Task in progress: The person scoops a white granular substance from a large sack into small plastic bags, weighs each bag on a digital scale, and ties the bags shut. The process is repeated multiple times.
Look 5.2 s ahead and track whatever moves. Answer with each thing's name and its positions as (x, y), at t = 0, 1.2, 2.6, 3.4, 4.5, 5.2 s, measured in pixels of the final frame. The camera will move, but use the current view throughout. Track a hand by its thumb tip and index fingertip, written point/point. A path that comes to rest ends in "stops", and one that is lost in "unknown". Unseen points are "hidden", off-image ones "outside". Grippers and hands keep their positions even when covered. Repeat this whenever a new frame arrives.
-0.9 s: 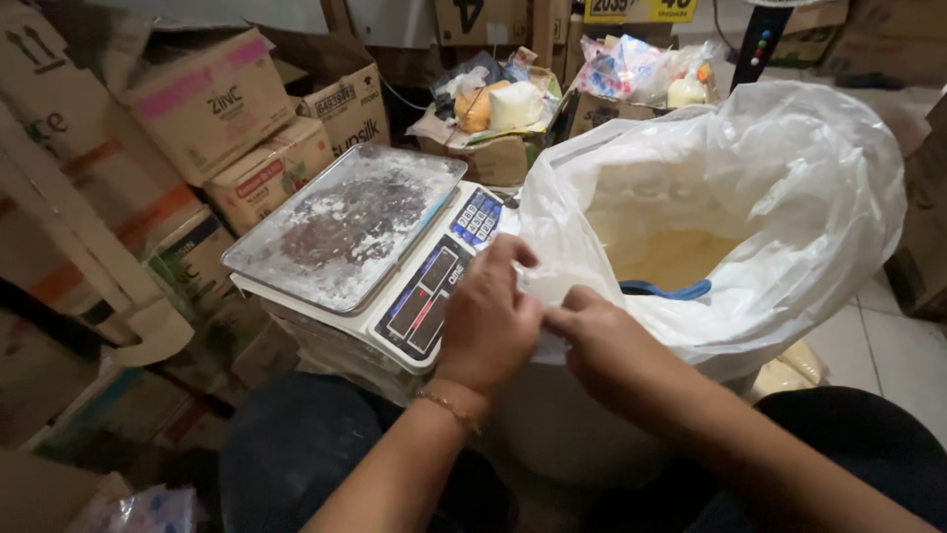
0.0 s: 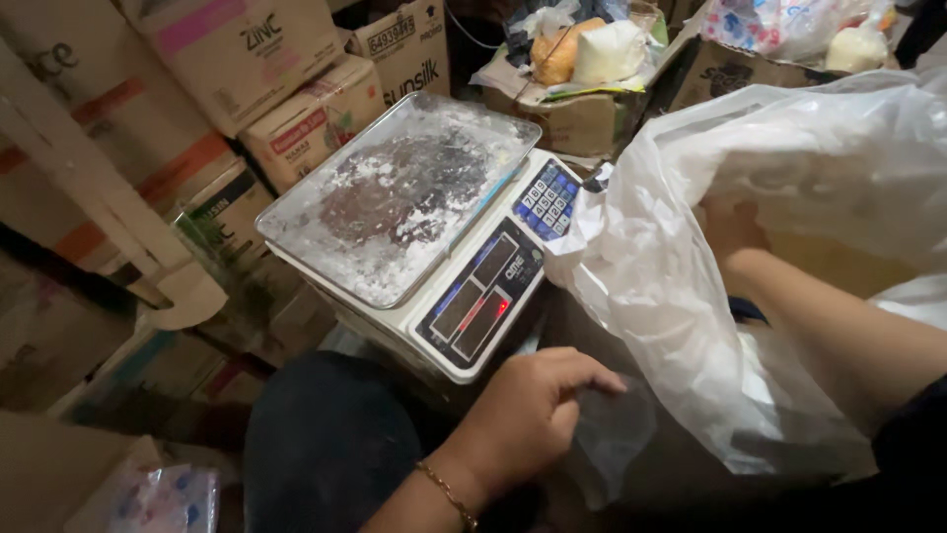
small clear plastic bag: (614, 428) (599, 370) (754, 252) (768, 265) (748, 256) (705, 223)
clear plastic scoop cup: hidden (757, 195) outside outside outside (755, 239)
left hand: (567, 397)/(615, 384) (543, 345)/(596, 329) (732, 192)/(758, 181) (787, 187)/(796, 193) (772, 180)/(793, 184) (696, 170)/(731, 152)
right hand: (678, 245)/(704, 213) (757, 214)/(772, 198) outside outside outside (717, 265)/(737, 211)

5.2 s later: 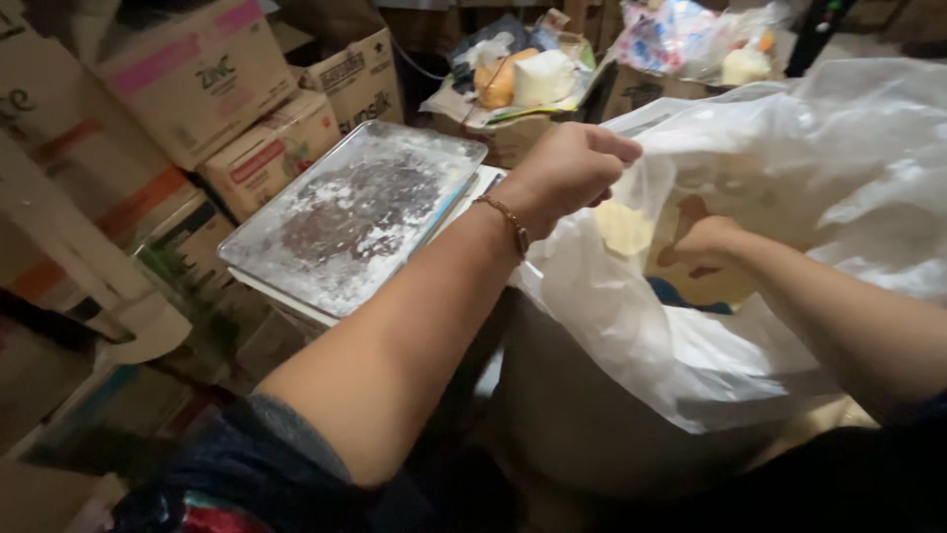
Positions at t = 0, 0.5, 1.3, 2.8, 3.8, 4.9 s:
small clear plastic bag: (626, 219) (625, 224) (654, 245) (658, 228) (777, 124) (514, 118)
clear plastic scoop cup: (682, 234) (687, 242) (809, 121) hidden hidden hidden
left hand: (611, 174)/(640, 157) (611, 176)/(639, 163) (655, 186)/(676, 184) (693, 151)/(706, 158) (672, 154)/(723, 170) (541, 191)/(485, 117)
right hand: (652, 260)/(665, 210) (675, 251)/(677, 237) (864, 160)/(885, 32) (694, 195)/(704, 184) outside outside

